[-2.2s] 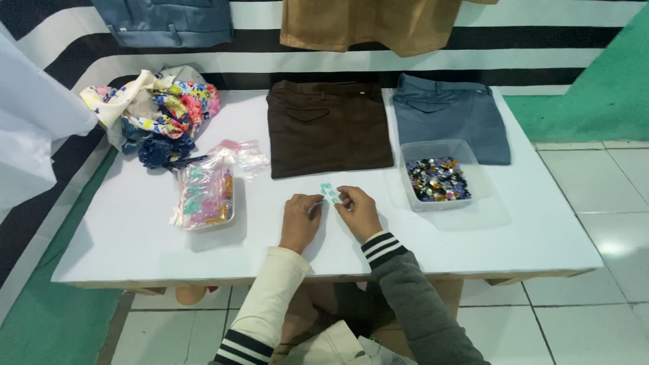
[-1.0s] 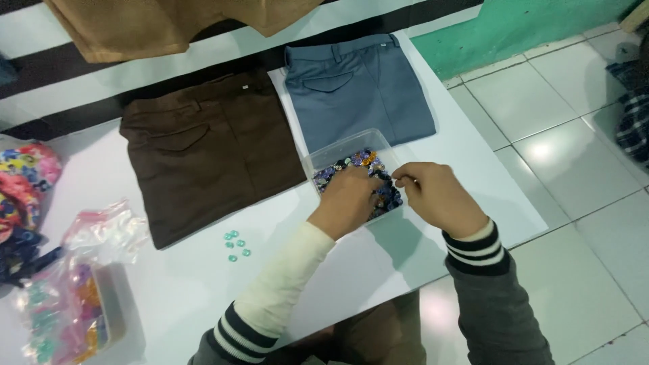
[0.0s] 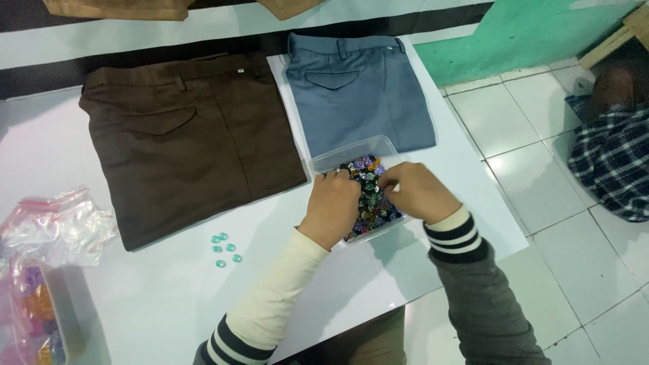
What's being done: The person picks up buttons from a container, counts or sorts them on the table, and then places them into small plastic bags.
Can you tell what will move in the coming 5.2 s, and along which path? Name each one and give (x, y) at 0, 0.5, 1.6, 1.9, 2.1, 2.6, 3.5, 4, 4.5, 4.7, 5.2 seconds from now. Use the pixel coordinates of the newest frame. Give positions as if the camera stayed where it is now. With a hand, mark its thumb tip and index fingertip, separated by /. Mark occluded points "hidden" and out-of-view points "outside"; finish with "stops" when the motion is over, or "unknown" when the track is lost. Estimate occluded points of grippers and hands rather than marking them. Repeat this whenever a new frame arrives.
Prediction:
left hand: (347, 200)/(348, 197) (345, 194)/(349, 194) (352, 178)/(355, 177) (351, 180)/(352, 182) (351, 182)/(353, 183) (332, 170)/(334, 166) (329, 185)/(328, 185) (326, 187)/(326, 187) (331, 186)/(333, 185) (341, 183)/(344, 178) (255, 272)/(256, 265)
right hand: (389, 189)/(379, 185) (380, 187)/(374, 186) (376, 193)/(366, 174) (382, 189)/(372, 179) (380, 180)/(372, 175) (366, 195)/(355, 175) (387, 177)/(378, 176) (358, 186)/(347, 180) (371, 190)/(366, 181) (362, 187)/(361, 175) (270, 263)/(265, 257)

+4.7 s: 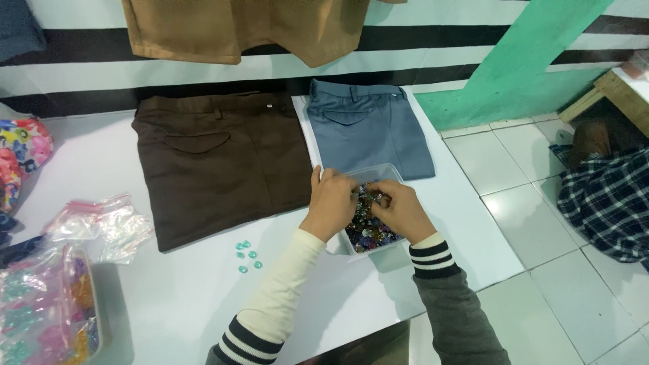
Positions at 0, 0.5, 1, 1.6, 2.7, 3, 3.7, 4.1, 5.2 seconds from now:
teal button: hidden (295, 253) (257, 278) stops
left hand: (352, 198)/(355, 194) (274, 271)/(277, 263) (244, 293)/(246, 284) (246, 296)/(246, 285) (131, 214)/(94, 210) (107, 197)/(58, 197) (110, 197)/(58, 219) (139, 203)/(95, 217) (129, 209)/(131, 214)
right hand: (370, 202)/(369, 192) (292, 259)/(288, 252) (257, 285)/(258, 275) (264, 288)/(263, 284) (265, 289)/(264, 290) stops

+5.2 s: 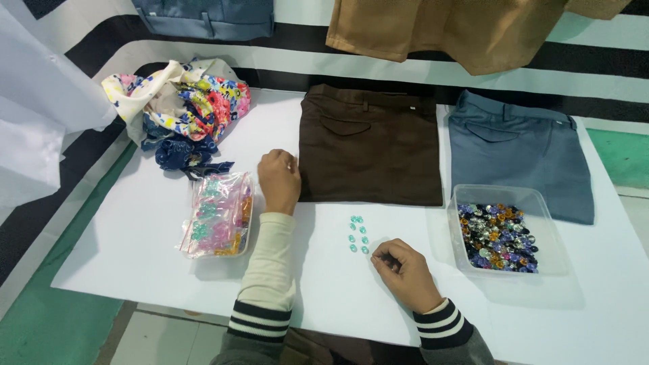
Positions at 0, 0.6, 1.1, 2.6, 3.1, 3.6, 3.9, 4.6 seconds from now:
small clear zip bag: hidden (326, 178) (369, 198) (364, 188) (377, 198) (379, 192) (385, 202) (380, 207)
left hand: (292, 160)/(292, 164) (318, 171)/(323, 188) (362, 190)/(356, 215) (380, 196)/(379, 202) (382, 197)/(378, 206) (375, 207)/(371, 213) (386, 212)/(392, 190) (392, 219)/(390, 193)
right hand: (375, 259)/(373, 260) (377, 256)/(375, 256) (369, 203)/(367, 206) (377, 207)/(375, 195) (383, 201)/(381, 194) (392, 199)/(389, 190) (394, 199)/(394, 189) (397, 199)/(395, 193)

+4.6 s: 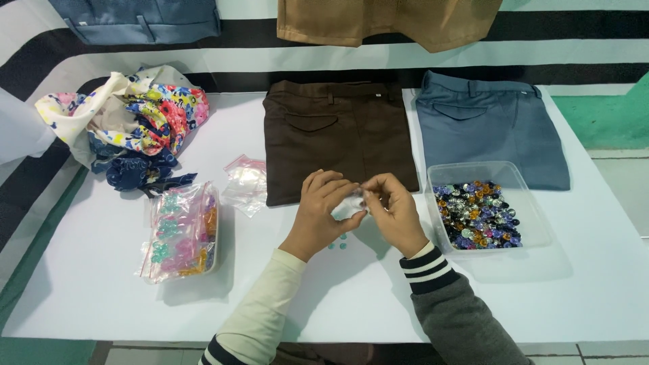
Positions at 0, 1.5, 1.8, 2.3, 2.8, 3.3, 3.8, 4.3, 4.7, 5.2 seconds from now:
small clear zip bag: (350, 204) (342, 206) (340, 205) (337, 195) (317, 186) (312, 178) (319, 180) (336, 190) (325, 181) (292, 167)
teal button: hidden hidden hidden hidden (331, 216) (331, 213) (337, 197) (344, 178) hidden hidden
left hand: (365, 215)/(358, 187) (364, 218)/(361, 195) (362, 217)/(359, 198) (357, 207)/(346, 186) (337, 191)/(324, 174) (329, 181)/(317, 165) (337, 186)/(324, 167) (355, 200)/(342, 178) (340, 187)/(329, 170) (306, 168)/(293, 151)
right hand: (366, 193)/(363, 187) (359, 203)/(353, 204) (355, 207)/(348, 205) (366, 210)/(351, 190) (351, 213)/(342, 198) (329, 218)/(329, 216) (349, 195)/(345, 187) (350, 182)/(346, 171) (357, 182)/(352, 180) (320, 267)/(320, 237)

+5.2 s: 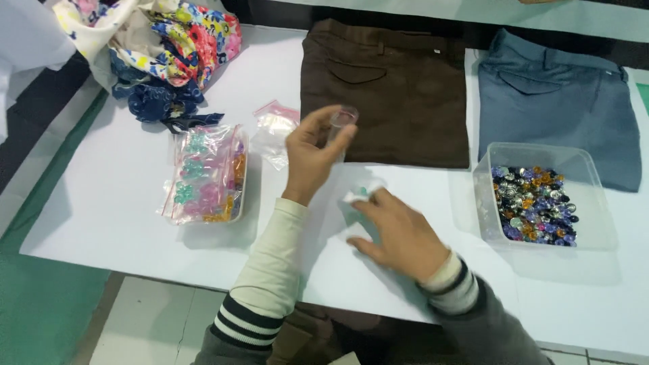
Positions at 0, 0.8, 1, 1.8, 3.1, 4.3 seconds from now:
small clear zip bag: (342, 126) (379, 159) (371, 142) (368, 141) (370, 145) (365, 146)
left hand: (358, 129)/(345, 107) (402, 171)/(389, 141) (387, 149)/(372, 127) (383, 152)/(370, 128) (387, 152)/(373, 131) (380, 152)/(366, 131)
right hand: (354, 240)/(356, 208) (404, 150)/(402, 129) (414, 148)/(410, 141) (392, 183)/(386, 180) (381, 202)/(368, 197) (367, 222)/(357, 212)

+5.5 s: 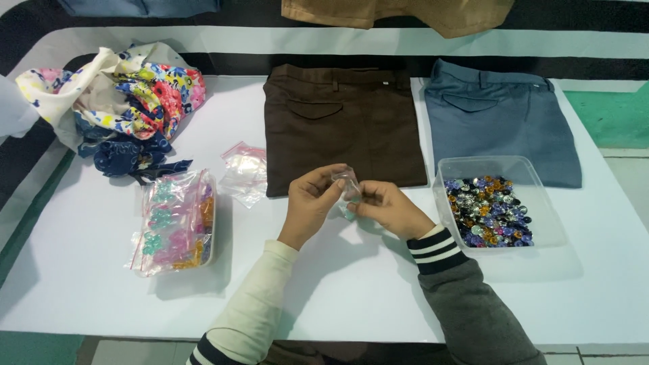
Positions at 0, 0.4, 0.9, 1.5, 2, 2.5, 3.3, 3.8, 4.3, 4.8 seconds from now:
small clear zip bag: (348, 193) (357, 197) (347, 195) (342, 203) (337, 208) (351, 197) (327, 204) (168, 234) (179, 183) (173, 194)
left hand: (347, 181)/(347, 164) (347, 186)/(346, 183) (337, 187)/(336, 183) (325, 195)/(325, 192) (329, 200)/(330, 198) (354, 215)/(350, 197) (315, 215)/(312, 199) (155, 246)/(137, 227) (162, 186)/(150, 173) (172, 201)/(168, 174)
right hand: (342, 207)/(342, 204) (354, 203)/(354, 190) (356, 204)/(357, 185) (367, 196)/(361, 190) (346, 206)/(345, 197) (360, 187)/(356, 186) (343, 213)/(338, 192) (195, 229)/(205, 241) (193, 181)/(211, 188) (165, 215)/(175, 186)

